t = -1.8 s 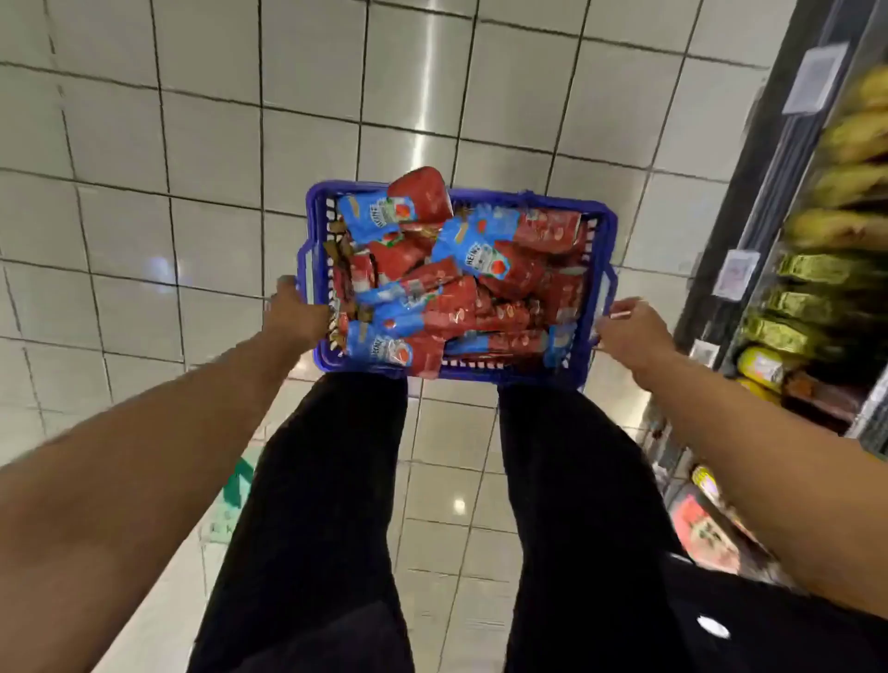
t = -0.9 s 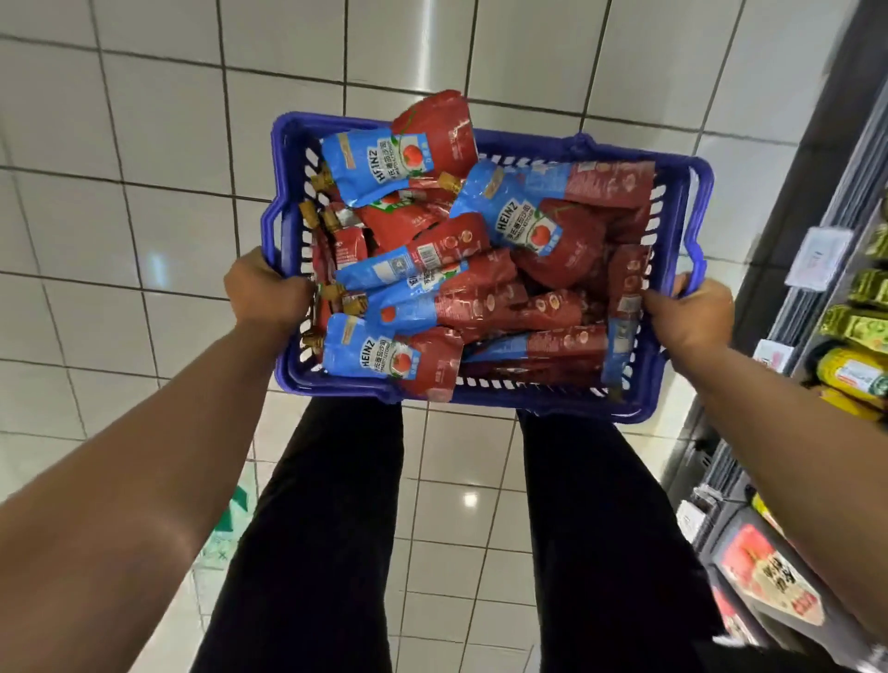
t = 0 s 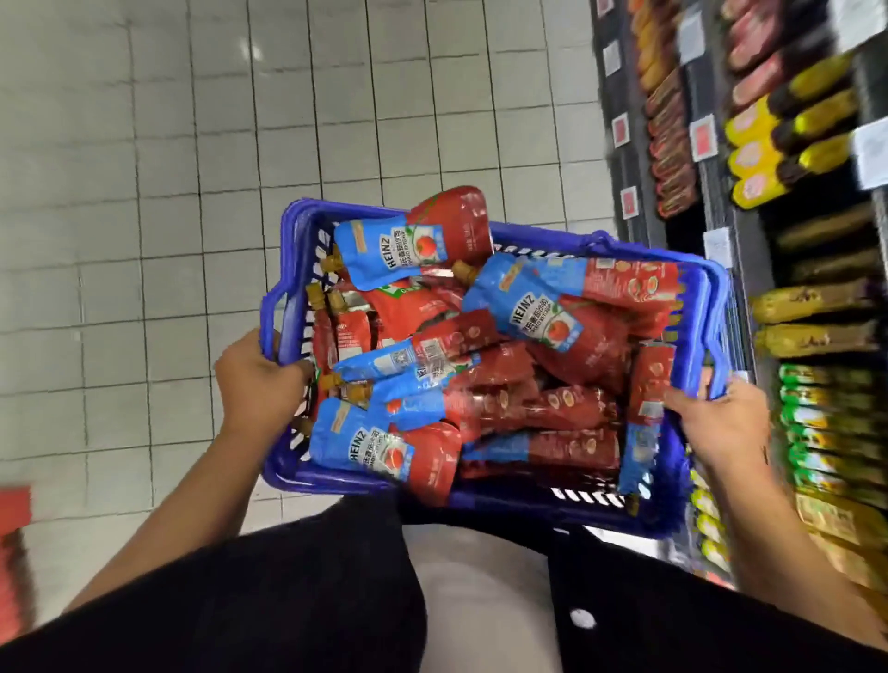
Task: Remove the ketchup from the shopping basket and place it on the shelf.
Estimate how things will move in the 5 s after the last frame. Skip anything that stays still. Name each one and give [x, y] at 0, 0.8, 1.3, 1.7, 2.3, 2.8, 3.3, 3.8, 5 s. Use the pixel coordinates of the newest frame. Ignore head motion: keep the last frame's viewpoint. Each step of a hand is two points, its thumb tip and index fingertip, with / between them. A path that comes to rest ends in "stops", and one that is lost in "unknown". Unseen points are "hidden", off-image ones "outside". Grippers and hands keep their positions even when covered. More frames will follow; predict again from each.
blue plastic shopping basket: [493, 368] outside outside outside outside outside outside outside outside
blue and red Heinz ketchup pouch: [544, 319] [544, 319] [544, 319] [544, 319] [544, 319] [544, 319] [544, 319] outside outside
blue and red Heinz ketchup pouch: [419, 350] [419, 350] [419, 350] [419, 350] [419, 350] [419, 350] [419, 350] outside outside
left hand: [310, 366]/[292, 362] outside outside outside outside outside outside outside outside
right hand: [659, 394]/[669, 389] outside outside outside outside outside outside outside outside

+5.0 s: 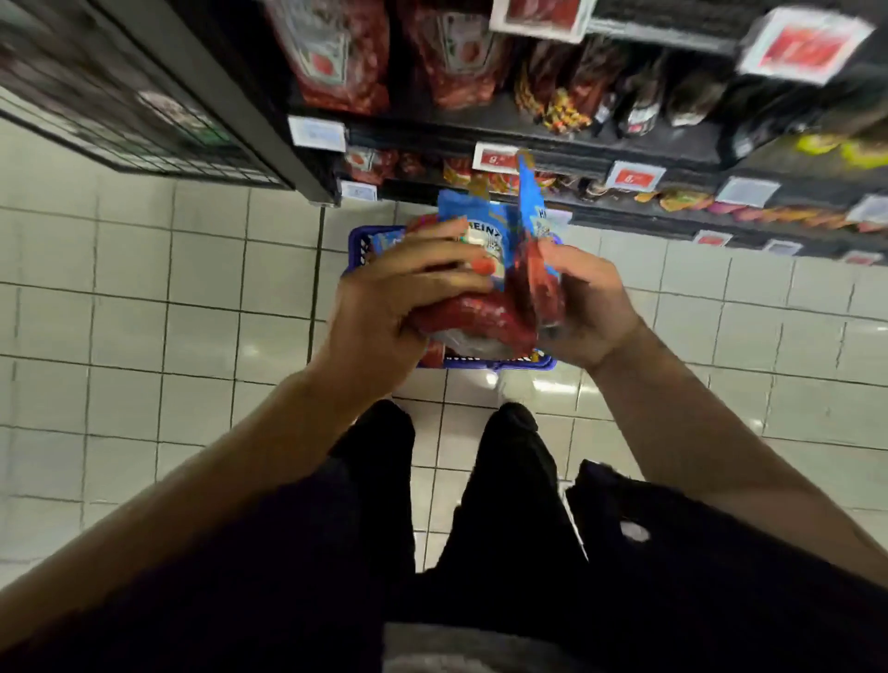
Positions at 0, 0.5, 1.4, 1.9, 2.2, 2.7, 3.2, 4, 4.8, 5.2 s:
blue and red Heinz ketchup pouch: [472, 271] outside hidden hidden hidden hidden hidden hidden hidden hidden

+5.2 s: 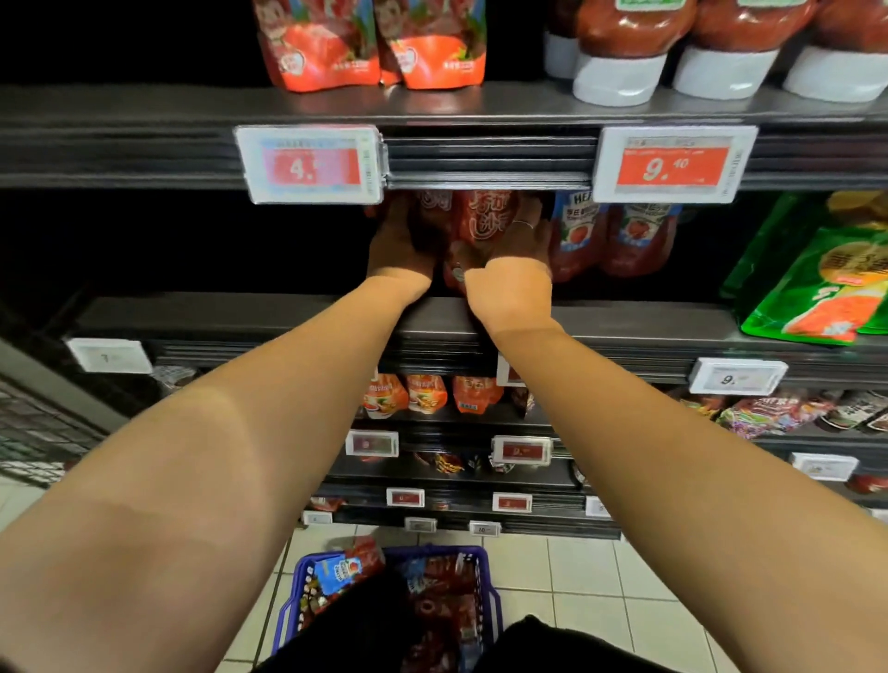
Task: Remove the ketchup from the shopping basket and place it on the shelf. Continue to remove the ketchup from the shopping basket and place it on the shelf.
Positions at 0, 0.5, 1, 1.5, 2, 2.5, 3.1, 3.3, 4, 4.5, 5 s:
blue and red Heinz ketchup pouch: hidden hidden hidden hidden hidden hidden hidden hidden hidden [342, 579] [333, 511]
blue and red Heinz ketchup pouch: hidden hidden hidden hidden hidden hidden [439, 643] [439, 643] [468, 639] [463, 607] [420, 610]
red tomato sauce pouch: [430, 222] [426, 224] [426, 222] [423, 218] [414, 216] [416, 237] stops
left hand: [438, 228]/[415, 204] [437, 226]/[404, 196] [430, 237]/[389, 192] [430, 237]/[386, 189] [427, 229]/[380, 189] [407, 272]/[379, 232] [314, 537]/[319, 522] [308, 638]/[306, 628] unknown
right hand: [461, 246]/[522, 207] [471, 223]/[534, 196] [486, 265]/[526, 235] [476, 230]/[527, 192] [467, 212]/[507, 188] [487, 325]/[505, 289] [454, 592]/[463, 585] [428, 661]/[434, 663] [449, 605]/[475, 602] [480, 652]/[471, 612] [419, 653]/[419, 575]

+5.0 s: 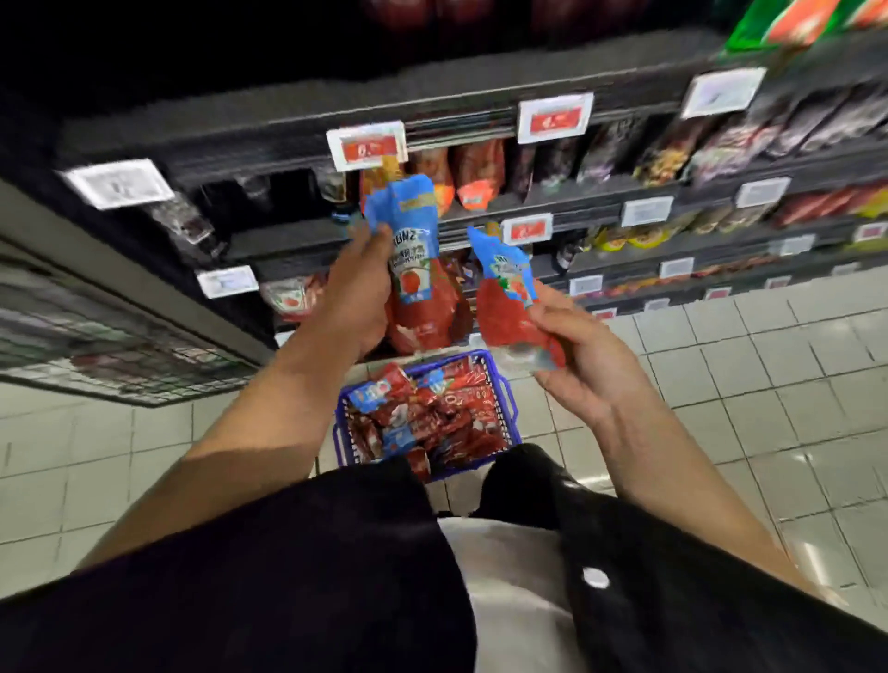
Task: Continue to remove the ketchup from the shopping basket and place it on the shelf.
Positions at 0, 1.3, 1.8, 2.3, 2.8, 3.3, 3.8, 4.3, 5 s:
blue and red Heinz ketchup pouch: [413, 264] outside outside outside outside stops
blue and red Heinz ketchup pouch: [513, 298] outside outside outside outside stops
blue and red Heinz ketchup pouch: [400, 466] [400, 466] [400, 466] [400, 466] [400, 466] [400, 466] [400, 466] [398, 466] [388, 411]
blue and red Heinz ketchup pouch: [411, 433] [411, 433] [411, 433] [411, 433] [411, 433] [411, 433] [411, 433] [410, 431] [436, 389]
left hand: [386, 230]/[412, 228] [572, 41]/[538, 12] [576, 13]/outside outside [536, 46]/[502, 26] [345, 343]/[360, 338] [379, 487]/[374, 487] [403, 445]/[384, 476] [398, 417]/[390, 405]
right hand: [523, 318]/[499, 288] [653, 6]/outside [635, 0]/outside outside [648, 37]/[687, 1] [513, 313]/[515, 300] [435, 463]/[438, 447] [411, 447]/[401, 418] [429, 398]/[431, 394]

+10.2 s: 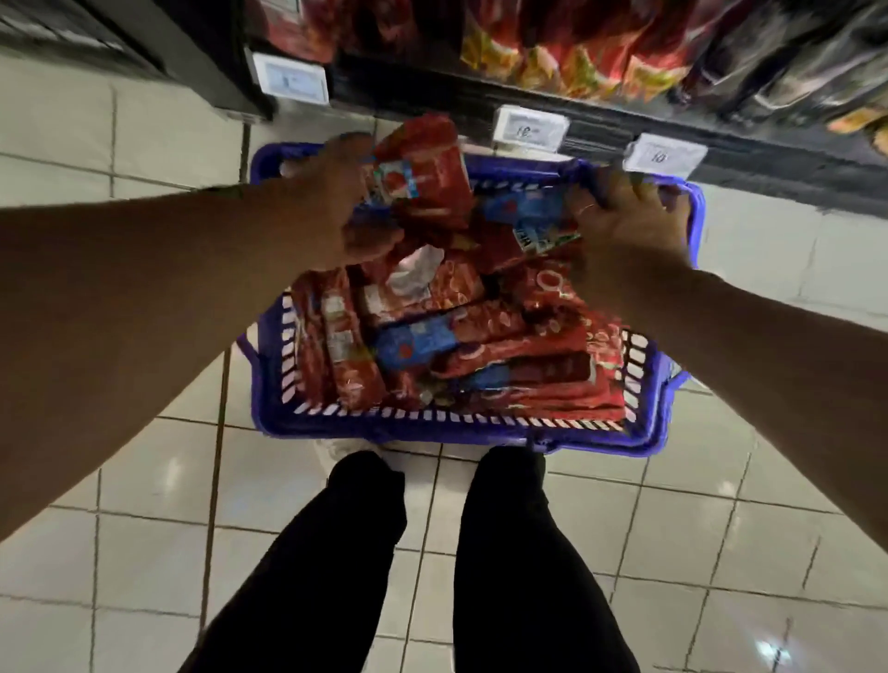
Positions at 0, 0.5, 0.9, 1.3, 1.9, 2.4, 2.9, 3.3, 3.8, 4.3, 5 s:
blue and red Heinz ketchup pouch: [387, 203] [383, 224] [722, 11] hidden hidden hidden hidden hidden hidden hidden hidden
blue and red Heinz ketchup pouch: [555, 208] [574, 250] hidden hidden hidden hidden hidden hidden hidden hidden hidden
right hand: [577, 269]/[577, 190] [580, 283]/[579, 282] unknown

